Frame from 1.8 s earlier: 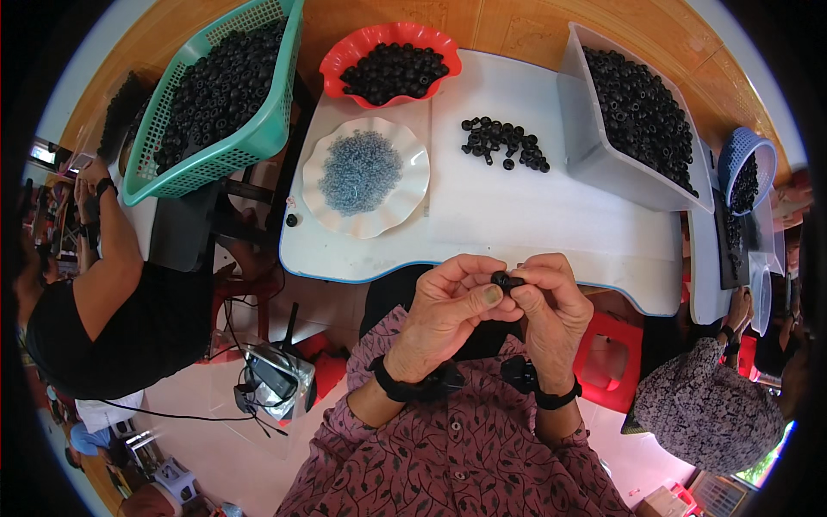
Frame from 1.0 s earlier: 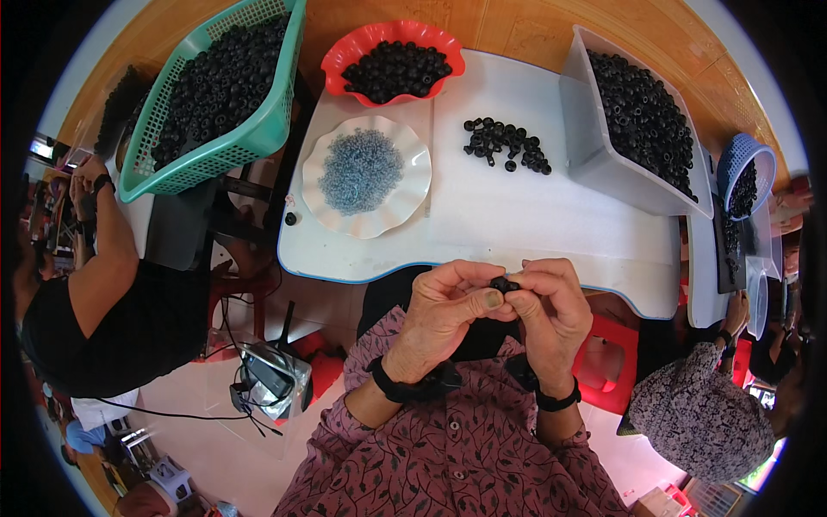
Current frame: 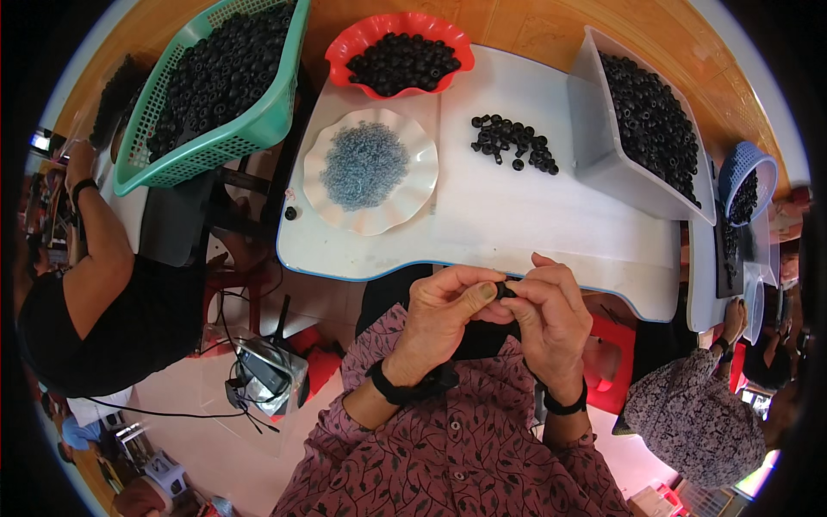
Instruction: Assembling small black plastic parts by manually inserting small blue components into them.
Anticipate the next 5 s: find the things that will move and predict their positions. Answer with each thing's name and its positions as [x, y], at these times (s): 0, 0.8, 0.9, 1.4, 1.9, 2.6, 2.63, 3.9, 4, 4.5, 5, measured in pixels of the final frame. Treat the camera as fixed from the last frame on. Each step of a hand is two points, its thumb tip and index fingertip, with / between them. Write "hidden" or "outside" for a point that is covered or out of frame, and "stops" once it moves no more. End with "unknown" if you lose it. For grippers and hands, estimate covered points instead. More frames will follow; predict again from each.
black plastic part assembly: [504, 290] hidden hidden hidden [478, 282] [474, 235] [474, 220] hidden hidden hidden hidden
left hand: [487, 286]/[501, 274] [486, 293]/[493, 276] [483, 292]/[490, 274] [479, 289]/[490, 280] [464, 272]/[493, 263] [447, 243]/[462, 234] [445, 239]/[457, 230] [445, 240]/[446, 228] stops
right hand: [507, 298]/[516, 286] [493, 302]/[497, 289] [493, 301]/[497, 285] [474, 276]/[479, 254] [506, 262]/[492, 239] [479, 237]/[484, 227] [480, 227]/[487, 216] [524, 178]/[525, 167] [522, 179]/[524, 169] [465, 237]/[463, 232] [503, 164]/[510, 160]

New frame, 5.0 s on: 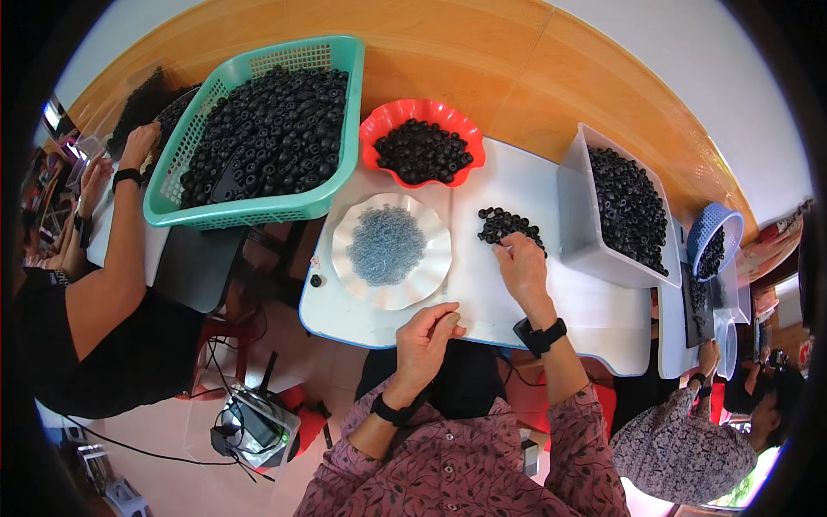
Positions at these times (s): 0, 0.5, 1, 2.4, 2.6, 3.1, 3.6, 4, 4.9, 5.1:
round black plastic cap: hidden hidden [440, 316] [439, 322] [445, 323] [452, 329] [447, 327] [443, 325] [444, 325] [450, 323]
small black plastic plug: hidden [480, 283] [472, 294] [463, 292] [463, 292] [463, 292] [463, 292] [463, 292] [472, 303] [477, 314]
left hand: [451, 317]/[455, 307] [443, 312]/[450, 304] [433, 315]/[444, 302] [434, 332]/[439, 310] [440, 332]/[444, 312] [449, 337]/[452, 318] [441, 334]/[447, 314] [434, 330]/[443, 313] [434, 324]/[445, 311] [440, 324]/[451, 310]
right hand: [500, 249]/[506, 246] [483, 288]/[483, 283] [476, 298]/[476, 286] [458, 314]/[461, 309] [461, 324]/[464, 320] [466, 332]/[467, 327] [468, 334]/[464, 320] [478, 316]/[476, 305] [475, 307]/[473, 298] [483, 315]/[478, 303]

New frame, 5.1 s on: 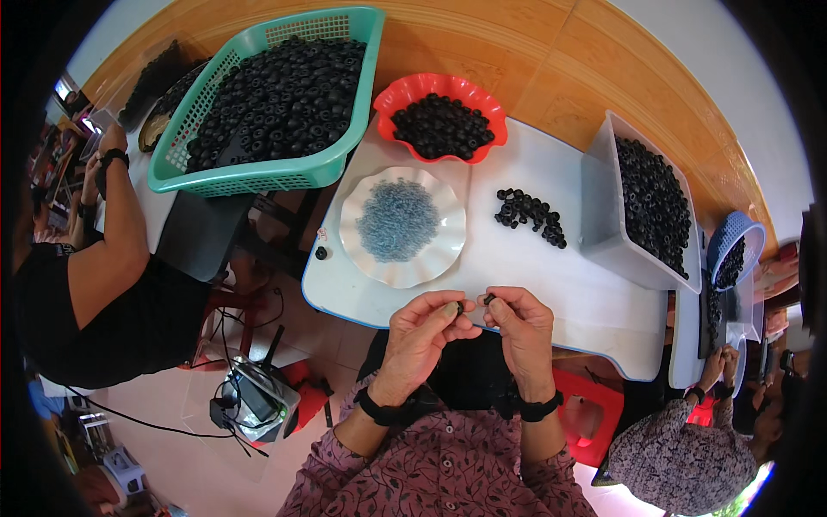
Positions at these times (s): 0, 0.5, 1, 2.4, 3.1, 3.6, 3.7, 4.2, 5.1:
round black plastic cap: [459, 308] [470, 313] [471, 315] [472, 321] [472, 324] [473, 328] [473, 328] [471, 329] hidden
small black plastic plug: [488, 300] [497, 308] [485, 316] [482, 321] [481, 324] [483, 327] [483, 328] [481, 329] hidden
left hand: [448, 307]/[461, 294] [457, 310]/[474, 299] [458, 316]/[473, 300] [461, 320]/[471, 307] [460, 323]/[469, 310] [462, 331]/[469, 316] [464, 331]/[471, 315] [461, 330]/[467, 316] [465, 341]/[467, 329]
right hand: [494, 302]/[490, 289] [499, 314]/[496, 299] [486, 321]/[487, 309] [481, 326]/[483, 313] [484, 327]/[485, 317] [485, 330]/[486, 320] [483, 331]/[486, 322] [481, 333]/[487, 323] [473, 348]/[479, 340]

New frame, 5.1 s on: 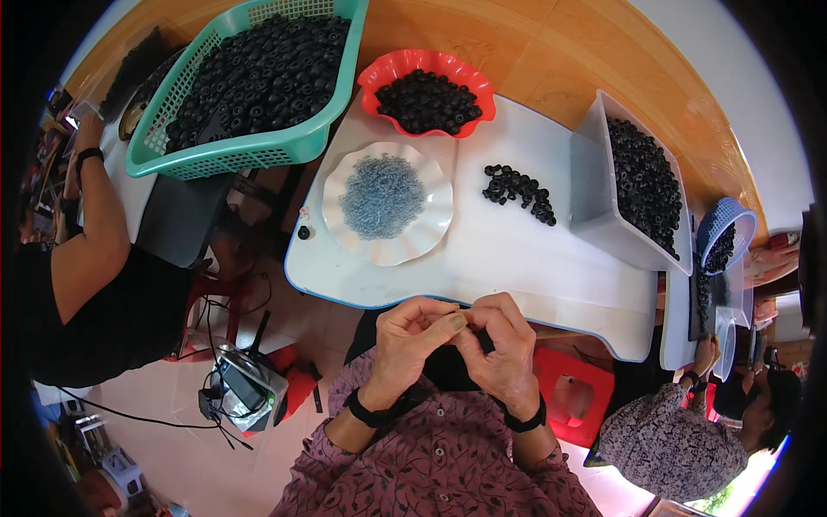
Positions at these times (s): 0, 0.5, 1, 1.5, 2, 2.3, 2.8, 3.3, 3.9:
small pile of black plastic parts: [519, 190] [519, 190] [519, 190] [519, 190] [519, 190] [519, 190] [519, 190] [509, 188] [499, 197]
left hand: [454, 319]/[456, 307] [452, 314]/[453, 304] [454, 317]/[460, 308] [453, 308]/[458, 300] [445, 283]/[453, 275] [446, 280]/[446, 268] stops
right hand: [463, 326]/[468, 318] [464, 323]/[465, 313] [448, 304]/[449, 296] [447, 301]/[449, 289] [463, 292]/[459, 279] [484, 200]/[481, 200] [530, 152]/[526, 142] [530, 192]/[535, 175] [502, 231]/[513, 203]

